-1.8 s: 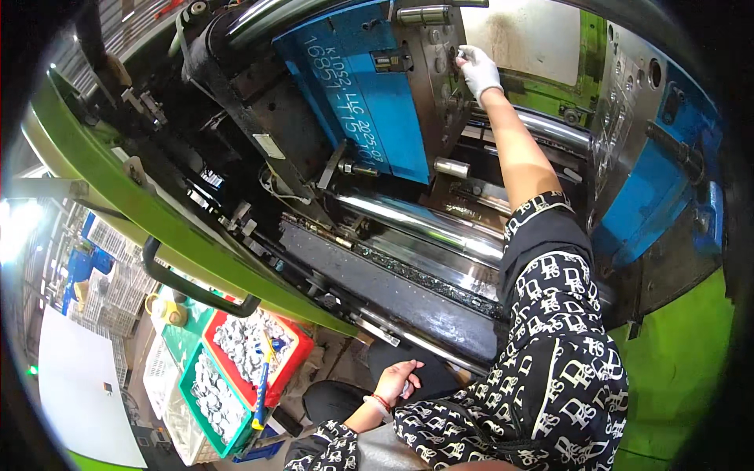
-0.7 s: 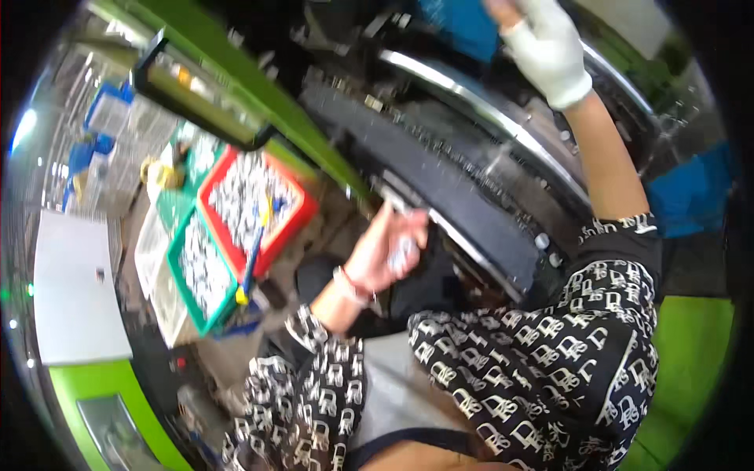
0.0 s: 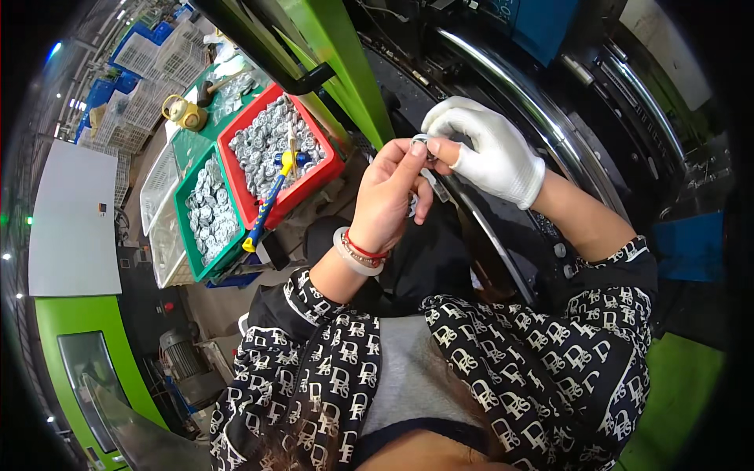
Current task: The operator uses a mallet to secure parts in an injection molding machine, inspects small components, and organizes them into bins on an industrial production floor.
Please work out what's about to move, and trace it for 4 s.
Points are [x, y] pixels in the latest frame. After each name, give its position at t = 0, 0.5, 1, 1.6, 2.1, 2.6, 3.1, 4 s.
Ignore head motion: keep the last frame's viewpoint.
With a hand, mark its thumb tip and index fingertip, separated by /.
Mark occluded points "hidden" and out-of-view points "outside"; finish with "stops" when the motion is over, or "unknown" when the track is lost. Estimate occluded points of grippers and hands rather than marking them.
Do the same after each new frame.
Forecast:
small grey round insert: [421, 144] [445, 106] [629, 22] [616, 17] [618, 13] hidden hidden hidden
handful of small grey inserts: [413, 204] [409, 207] hidden hidden hidden hidden [291, 147] hidden
left hand: [413, 142]/[430, 152] [400, 148]/[433, 161] [436, 229]/[434, 242] [436, 227]/[436, 242] [438, 229]/[437, 244] [443, 225]/[444, 240] [269, 148]/[280, 137] [210, 224]/[208, 222]
right hand: [439, 146]/[440, 136] [450, 119]/[438, 89] [627, 21]/[630, 17] [614, 14]/[620, 10] [620, 14]/[628, 12] [639, 46]/[647, 40] [653, 48]/[648, 33] [676, 80]/[670, 56]

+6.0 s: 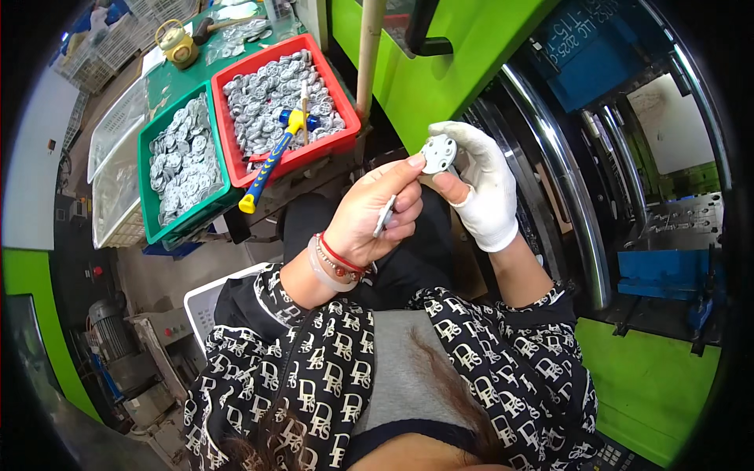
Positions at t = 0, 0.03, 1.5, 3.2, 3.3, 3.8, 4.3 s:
grey disc with holes: [437, 154] [440, 154] [612, 102] [611, 102] [612, 102] [615, 102] hidden
grey disc with holes: [384, 215] [387, 215] [393, 247] [395, 251] [396, 252] [399, 250] [404, 253]
left hand: [412, 157]/[414, 179] [417, 157]/[419, 179] [414, 228]/[425, 231] [419, 233]/[429, 234] [419, 233]/[429, 235] [421, 234]/[431, 236] [430, 237]/[434, 239]
right hand: [439, 186]/[445, 129] [441, 184]/[448, 130] [615, 103]/[617, 98] [613, 103]/[614, 99] [613, 103]/[614, 99] [613, 103]/[616, 99] [621, 111]/[622, 105]

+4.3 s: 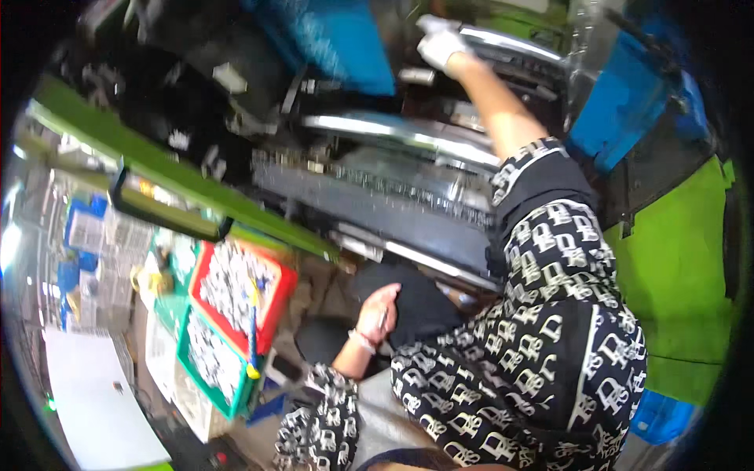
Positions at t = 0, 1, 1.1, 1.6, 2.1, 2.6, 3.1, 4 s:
grey disc with holes: [383, 319] [320, 278] [318, 278] [316, 277] [311, 273] [281, 274] [318, 228] [435, 11]
right hand: [422, 35]/[421, 28] [317, 271]/[325, 265] [315, 271]/[323, 266] [313, 269]/[322, 264] [310, 266]/[318, 261] [297, 294]/[279, 255] [326, 242]/[311, 202] [433, 15]/[436, 5]

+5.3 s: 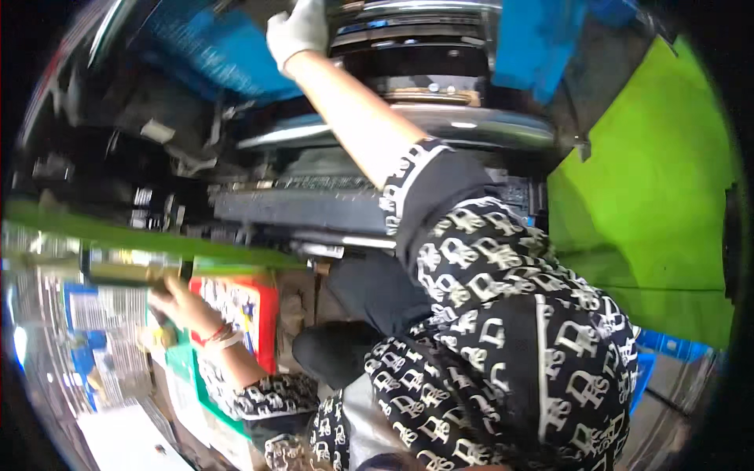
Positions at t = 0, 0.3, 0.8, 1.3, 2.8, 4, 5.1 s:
blue and yellow mallet: [239, 320] [239, 320] [257, 337] [240, 337] [309, 18] [364, 27] [313, 60]
left hand: [168, 275]/[161, 274] [268, 351]/[267, 346] [256, 378]/[269, 363] [299, 355]/[282, 347] [148, 265]/[160, 268] stops
right hand: [286, 15]/outside [242, 83]/[236, 62] [252, 320]/[245, 320] [287, 366]/[277, 351] [310, 28]/[294, 58] [350, 39]/[317, 62] [323, 60]/[302, 88]

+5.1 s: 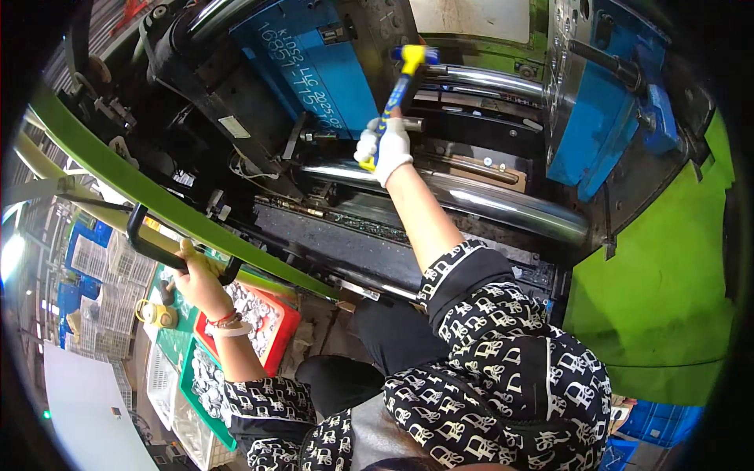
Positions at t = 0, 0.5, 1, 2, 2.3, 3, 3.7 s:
blue and yellow mallet: [395, 101] [402, 117] [430, 97] [406, 36] [472, 39] [420, 38] [465, 57]
right hand: [410, 105]/[385, 125] [413, 123]/[388, 140] [411, 108]/[413, 115] [413, 44]/[406, 48] [453, 46]/[444, 43] [419, 49]/[407, 51] [451, 68]/[433, 74]

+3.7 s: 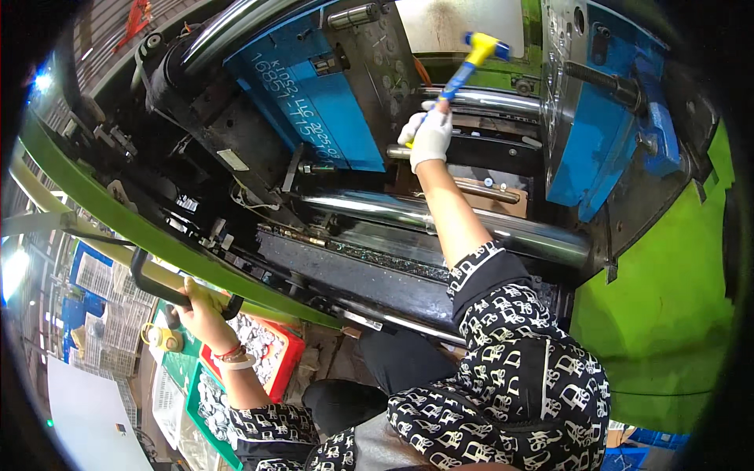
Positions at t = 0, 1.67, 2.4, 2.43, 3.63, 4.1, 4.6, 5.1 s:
blue and yellow mallet: [454, 86] [420, 100] [444, 112] [445, 112] [216, 389] [216, 351] [148, 367] hidden
left hand: [188, 283]/[196, 287] [187, 280]/[195, 284] [189, 273]/[195, 272] [190, 271]/[195, 268] [234, 373]/[242, 380] [213, 328]/[198, 321] [195, 338]/[174, 343] [186, 322]/[166, 322]
right hand: [440, 99]/[423, 105] [426, 107]/[407, 117] [438, 116]/[418, 126] [442, 115]/[421, 125] [360, 277]/[348, 273] [503, 160]/[512, 167] [506, 179]/[492, 173] [514, 183]/[513, 183]

